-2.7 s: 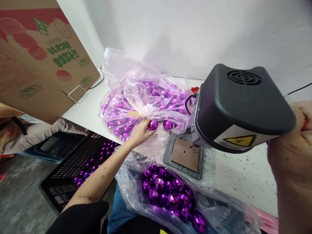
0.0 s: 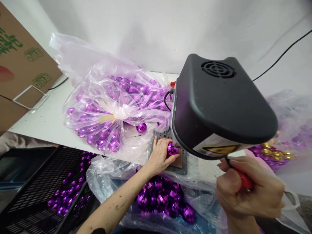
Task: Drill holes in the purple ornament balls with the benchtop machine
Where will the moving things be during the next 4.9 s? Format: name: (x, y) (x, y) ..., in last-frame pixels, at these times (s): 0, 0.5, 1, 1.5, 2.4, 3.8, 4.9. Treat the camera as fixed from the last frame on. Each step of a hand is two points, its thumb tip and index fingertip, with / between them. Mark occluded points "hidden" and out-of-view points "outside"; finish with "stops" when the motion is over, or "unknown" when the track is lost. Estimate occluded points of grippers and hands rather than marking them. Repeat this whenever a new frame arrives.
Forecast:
purple faceted ornament ball: (141, 128) (141, 128) (141, 128) (141, 128) (140, 129) (175, 153) (168, 146)
drill press lever with red grip: (242, 179) (233, 183) (219, 177) (270, 115) (267, 115) (272, 114) (272, 115)
left hand: (177, 155)/(176, 145) (178, 155)/(175, 142) (177, 154)/(175, 143) (175, 163)/(170, 148) (146, 128)/(145, 123) (177, 154)/(175, 143) (170, 147)/(168, 139)
right hand: (220, 163)/(221, 166) (215, 169)/(213, 166) (203, 166)/(201, 161) (251, 107)/(243, 112) (245, 101)/(238, 111) (255, 99)/(243, 113) (249, 101)/(241, 110)

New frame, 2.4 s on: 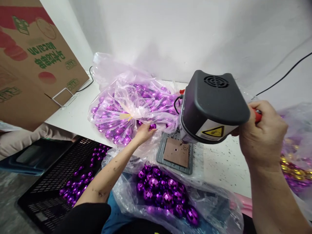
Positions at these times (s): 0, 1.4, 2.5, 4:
purple faceted ornament ball: (153, 127) (180, 149) (175, 144) (179, 149)
drill press lever with red grip: (256, 116) (258, 114) (259, 115) (239, 166)
left hand: (156, 128)/(155, 124) (183, 154)/(183, 143) (177, 147)/(176, 139) (182, 154)/(181, 142)
right hand: (238, 104)/(236, 114) (244, 103)/(239, 114) (241, 105)/(238, 112) (222, 155)/(223, 154)

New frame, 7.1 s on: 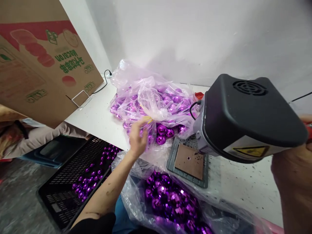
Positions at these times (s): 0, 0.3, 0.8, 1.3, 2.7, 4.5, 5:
purple faceted ornament ball: (161, 138) (158, 136) (170, 147) (187, 153) (193, 157) (174, 192) hidden
drill press lever with red grip: (309, 132) (307, 131) (311, 132) (311, 132) (296, 186) hidden hidden
left hand: (144, 128)/(144, 120) (162, 131)/(161, 124) (165, 142)/(170, 143) (190, 158)/(188, 146) (197, 163)/(197, 152) (179, 200)/(178, 180) (175, 193)/(174, 179)
right hand: (279, 121)/(274, 120) (283, 117)/(274, 122) (284, 115)/(275, 123) (292, 117)/(278, 124) (267, 166)/(267, 164) unknown

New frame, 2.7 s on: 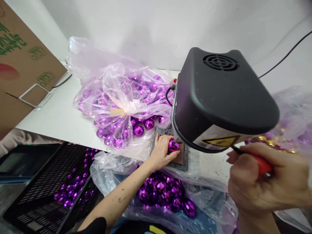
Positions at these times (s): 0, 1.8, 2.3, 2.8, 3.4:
purple faceted ornament ball: (174, 146) (158, 183) hidden hidden hidden
purple faceted ornament ball: (138, 131) (138, 131) (138, 131) (138, 131) (147, 145)
drill press lever with red grip: (258, 165) hidden hidden (277, 110) (277, 110)
left hand: (177, 151)/(177, 140) (163, 190)/(161, 171) (161, 181)/(160, 168) (146, 172)/(150, 169) (151, 151)/(150, 133)

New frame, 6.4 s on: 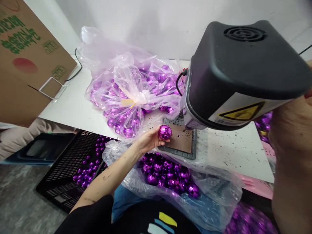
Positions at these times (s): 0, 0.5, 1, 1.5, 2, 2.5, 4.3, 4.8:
purple faceted ornament ball: (165, 133) (175, 133) (181, 136) (180, 134) (181, 134) (181, 135) hidden hidden
drill press lever with red grip: hidden (306, 84) (307, 83) (307, 82) (306, 84) (276, 147) hidden (302, 86)
left hand: (161, 125)/(168, 128) (178, 134)/(176, 125) (185, 141)/(184, 130) (185, 140)/(182, 128) (187, 140)/(183, 128) (186, 141)/(185, 131) (170, 165)/(175, 146) (166, 109)/(171, 104)

